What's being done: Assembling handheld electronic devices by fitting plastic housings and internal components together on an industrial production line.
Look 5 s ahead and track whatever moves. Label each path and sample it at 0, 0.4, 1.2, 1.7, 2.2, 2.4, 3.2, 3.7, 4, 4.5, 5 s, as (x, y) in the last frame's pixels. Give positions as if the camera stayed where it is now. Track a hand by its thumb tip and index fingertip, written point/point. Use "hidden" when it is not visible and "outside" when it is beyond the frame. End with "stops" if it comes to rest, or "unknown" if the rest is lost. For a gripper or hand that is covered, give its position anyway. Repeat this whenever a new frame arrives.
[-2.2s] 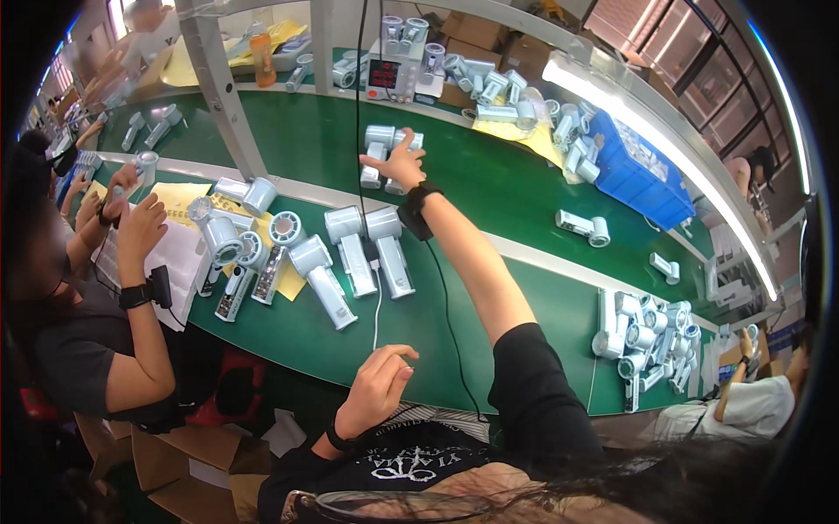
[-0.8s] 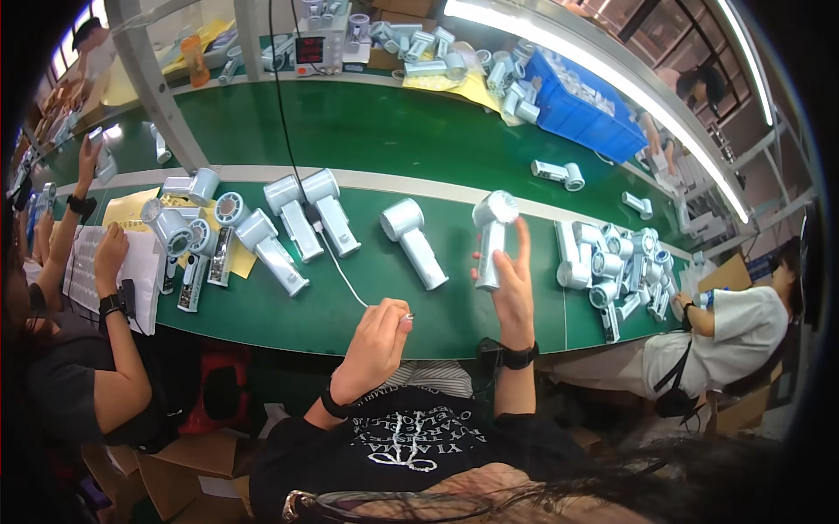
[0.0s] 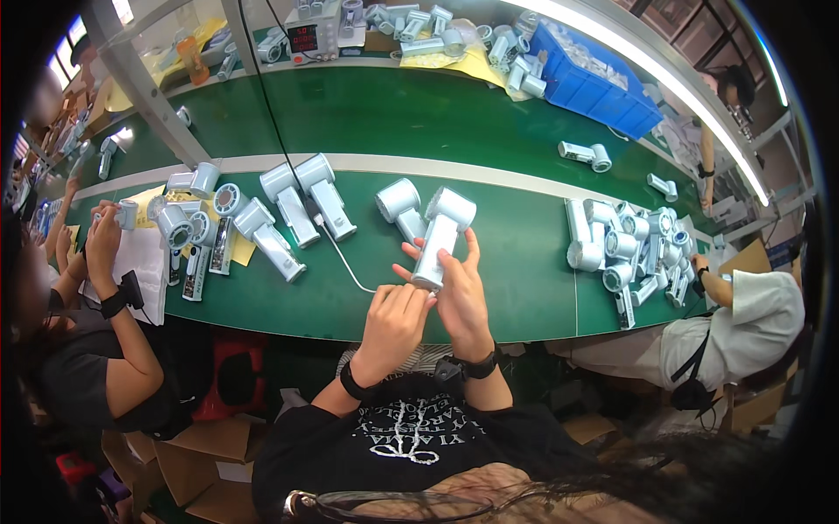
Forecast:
light blue handheld fan: (442, 234) (439, 234) (446, 241) (445, 242) (449, 242) (453, 240) (460, 289) (666, 310) (631, 290) (546, 230) (484, 138)
left hand: (429, 303)/(425, 299) (424, 302)/(419, 305) (417, 300)/(412, 303) (418, 306)/(413, 309) (417, 304)/(406, 297) (417, 305)/(407, 294) (399, 328)/(397, 321) (375, 314)/(380, 320) (384, 304)/(394, 311) (377, 303)/(378, 318) (365, 295)/(373, 302)
right hand: (444, 248)/(463, 226) (436, 254)/(471, 224) (426, 256)/(449, 222) (424, 262)/(435, 232) (418, 272)/(428, 239) (418, 278)/(457, 232) (463, 307)/(518, 245) (697, 321)/(682, 247) (675, 333)/(694, 243) (561, 233)/(626, 178) (496, 142)/(531, 115)

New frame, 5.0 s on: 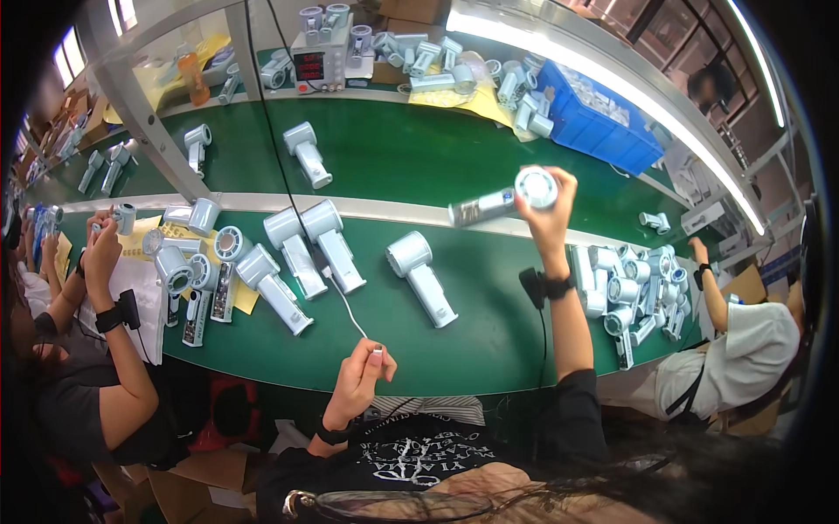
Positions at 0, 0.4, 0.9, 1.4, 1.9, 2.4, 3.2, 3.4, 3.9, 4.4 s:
light blue handheld fan: (506, 199) (487, 158) (587, 206) stops
light blue handheld fan: (307, 152) (307, 152) (307, 152) (401, 151) (482, 330) (500, 326) (494, 359) (499, 381) (660, 416) (624, 409)
white charging cable: (349, 309) (348, 309) (347, 310) (345, 305) (362, 324) (362, 324) (376, 329) (391, 326) (357, 329) (357, 323)
left hand: (378, 352)/(385, 358) (380, 357)/(386, 364) (381, 360)/(384, 366) (391, 355)/(391, 360) (446, 346)/(445, 348) (437, 354)/(434, 359) (426, 391)/(435, 381) (423, 400)/(433, 386) (410, 392)/(413, 400) (417, 380)/(415, 391)
right hand: (511, 195)/(547, 166) (501, 151)/(529, 150) (353, 166)/(365, 158) (403, 166)/(402, 161) (480, 289)/(454, 289) (459, 316)/(468, 296) (460, 391)/(488, 342) (499, 366)/(567, 330) (701, 402)/(714, 341) (691, 390)/(711, 313)

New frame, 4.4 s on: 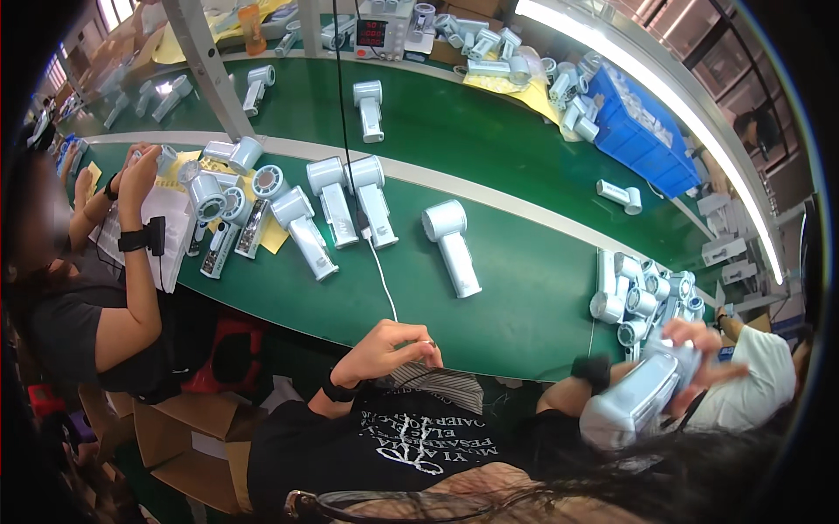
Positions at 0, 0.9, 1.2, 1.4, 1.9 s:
light blue handheld fan: (642, 390) (550, 157) stops
light blue handheld fan: (368, 109) (368, 109) (383, 93) (336, 42) (500, 279)
white charging cable: (383, 279) (372, 268) (371, 267) (370, 262) (383, 279)
left hand: (432, 346)/(427, 359) (409, 328)/(416, 339) (398, 324)/(408, 335) (400, 315)/(405, 324) (467, 328)/(459, 327)
right hand: (698, 400)/(726, 325) (413, 134)/(433, 116) (415, 132)/(436, 120) (459, 127)/(465, 120) (497, 273)/(473, 269)

